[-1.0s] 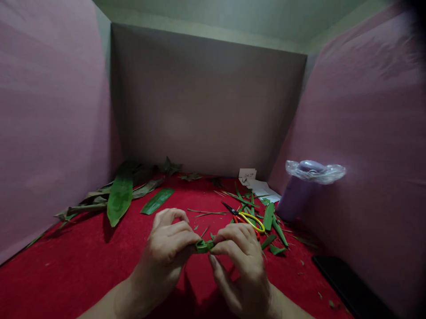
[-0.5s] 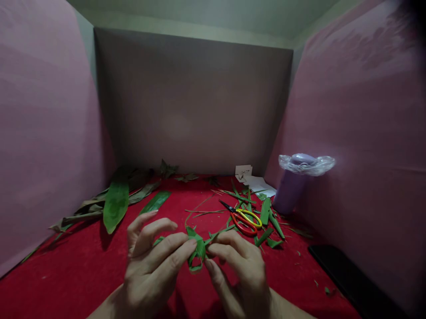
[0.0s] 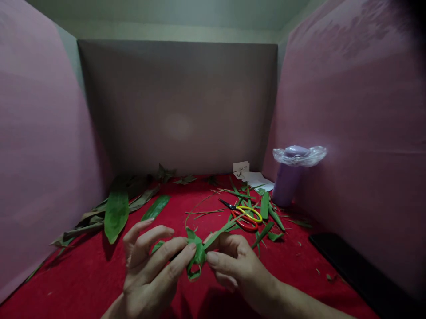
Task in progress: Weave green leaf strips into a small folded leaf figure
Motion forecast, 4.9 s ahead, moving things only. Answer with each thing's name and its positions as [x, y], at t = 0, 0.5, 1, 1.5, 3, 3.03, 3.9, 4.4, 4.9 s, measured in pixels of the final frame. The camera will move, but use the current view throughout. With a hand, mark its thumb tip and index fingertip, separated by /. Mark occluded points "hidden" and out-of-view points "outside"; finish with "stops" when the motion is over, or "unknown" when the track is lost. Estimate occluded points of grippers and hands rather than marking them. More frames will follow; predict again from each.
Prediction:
woven green leaf figure: [197, 253] [198, 247] [203, 252] [202, 255] [204, 260] [204, 261] [200, 246] [200, 241] [200, 246]
left hand: [187, 249]/[198, 250] [193, 247]/[200, 246] [195, 247]/[206, 251] [195, 248]/[207, 251] [197, 249]/[206, 258] [197, 249]/[206, 258] [196, 249]/[201, 251] [195, 242]/[192, 250] [203, 247]/[198, 256]
right hand: [208, 257]/[204, 260] [204, 260]/[205, 262] [214, 264]/[209, 266] [214, 256]/[207, 251] [219, 262]/[207, 255] [219, 262]/[207, 257] [212, 248]/[213, 246] [216, 245]/[219, 250] [210, 248]/[211, 249]

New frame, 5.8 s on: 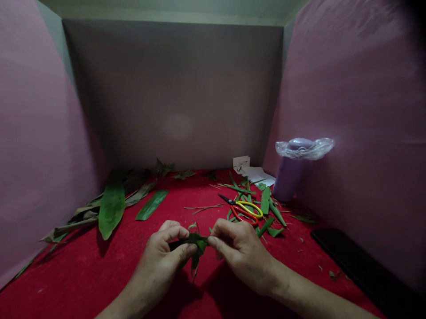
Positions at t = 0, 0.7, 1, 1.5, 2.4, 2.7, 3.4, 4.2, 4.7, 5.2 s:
woven green leaf figure: [197, 243] [195, 242] [195, 242] [196, 246] [196, 245] [198, 249] [197, 244] [196, 245] [198, 258] [198, 253]
left hand: [196, 243]/[190, 252] [193, 242]/[197, 241] [191, 243]/[193, 244] [198, 246]/[196, 252] [195, 247]/[194, 250] [202, 252]/[200, 257] [198, 244]/[194, 246] [186, 250]/[201, 254] [186, 261]/[203, 260] [182, 256]/[199, 257]
right hand: [210, 241]/[218, 252] [208, 249]/[214, 260] [209, 248]/[215, 258] [206, 251]/[212, 258] [211, 235]/[214, 248] [206, 245]/[211, 255] [208, 227]/[205, 244] [210, 261]/[204, 253] [218, 265]/[201, 266] [225, 257]/[210, 254]

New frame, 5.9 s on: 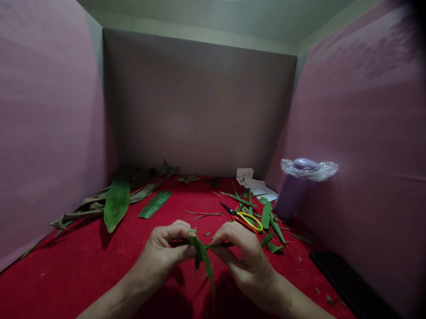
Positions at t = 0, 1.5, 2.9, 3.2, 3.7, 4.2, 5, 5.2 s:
woven green leaf figure: [199, 247] [200, 255] [204, 254] [203, 253] [200, 253] [209, 263] [211, 258] [208, 255]
left hand: [200, 249]/[196, 251] [200, 255]/[196, 252] [211, 260]/[203, 251] [211, 264]/[207, 255] [208, 254]/[204, 249] [211, 277]/[204, 265] [198, 259]/[214, 264] [191, 261]/[203, 269]
right hand: [215, 247]/[216, 252] [217, 251]/[205, 245] [214, 246]/[209, 251] [212, 245]/[211, 250] [212, 247]/[209, 247] [215, 243]/[211, 249] [233, 236]/[225, 232] [236, 242]/[228, 234]

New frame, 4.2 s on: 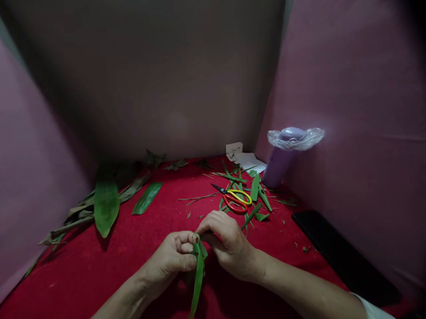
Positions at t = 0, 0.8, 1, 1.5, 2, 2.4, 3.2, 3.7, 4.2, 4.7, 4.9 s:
woven green leaf figure: [200, 253] [196, 257] [193, 254] [191, 259] [192, 264] [187, 262] [189, 256] [186, 250] [192, 252] [193, 249] [195, 249]
left hand: [203, 264]/[196, 253] [186, 257]/[199, 260] [180, 259]/[191, 266] [179, 270]/[190, 277] [173, 280]/[189, 274] [176, 267]/[191, 271] [187, 266]/[196, 268] [182, 260]/[196, 260] [178, 248]/[189, 256] [177, 245]/[190, 235] [179, 245]/[193, 239]
right hand: [203, 234]/[199, 241] [216, 229]/[207, 230] [220, 235]/[209, 234] [217, 258]/[195, 260] [209, 277]/[194, 276] [212, 252]/[191, 253] [211, 246]/[196, 251] [204, 252]/[192, 254] [207, 245]/[202, 249] [208, 244]/[201, 246] [208, 243]/[197, 241]

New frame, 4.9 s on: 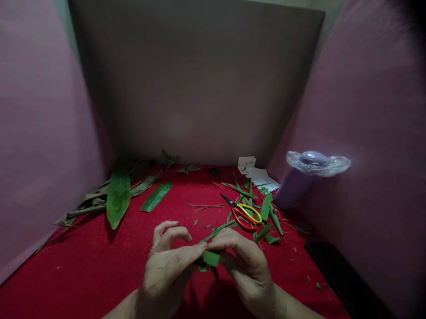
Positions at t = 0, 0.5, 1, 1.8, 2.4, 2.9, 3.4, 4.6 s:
woven green leaf figure: [210, 260] [200, 246] [196, 250] [195, 258] [197, 259] [194, 257] [196, 259] [191, 267]
left hand: [192, 252]/[210, 249] [184, 243]/[194, 245] [184, 247]/[194, 248] [182, 256]/[195, 256] [182, 258]/[194, 260] [182, 253]/[195, 247] [181, 257]/[198, 257] [172, 268]/[197, 263]
right hand: [222, 256]/[213, 252] [234, 244]/[225, 241] [225, 261]/[192, 259] [211, 239]/[204, 245] [221, 244]/[216, 252] [226, 255]/[203, 255] [219, 283]/[198, 267] [203, 300]/[204, 292]

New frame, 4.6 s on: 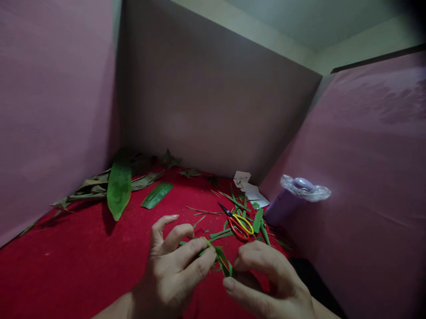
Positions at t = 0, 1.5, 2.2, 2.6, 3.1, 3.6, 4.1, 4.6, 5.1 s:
woven green leaf figure: [220, 256] [212, 249] [209, 236] [206, 235] [212, 248] [219, 253] [216, 249] [209, 246] [209, 246]
left hand: [205, 255]/[221, 255] [198, 243]/[208, 240] [205, 235]/[196, 215] [202, 238]/[195, 217] [211, 249]/[205, 224] [214, 257]/[213, 230] [210, 250]/[206, 221] [209, 245]/[202, 228] [208, 243]/[201, 228]
right hand: [235, 282]/[235, 276] [240, 255]/[233, 249] [222, 256]/[222, 251] [224, 254]/[217, 252] [219, 244]/[219, 247] [232, 249]/[228, 246] [237, 232]/[238, 233] [256, 226]/[261, 204] [237, 251]/[233, 239]

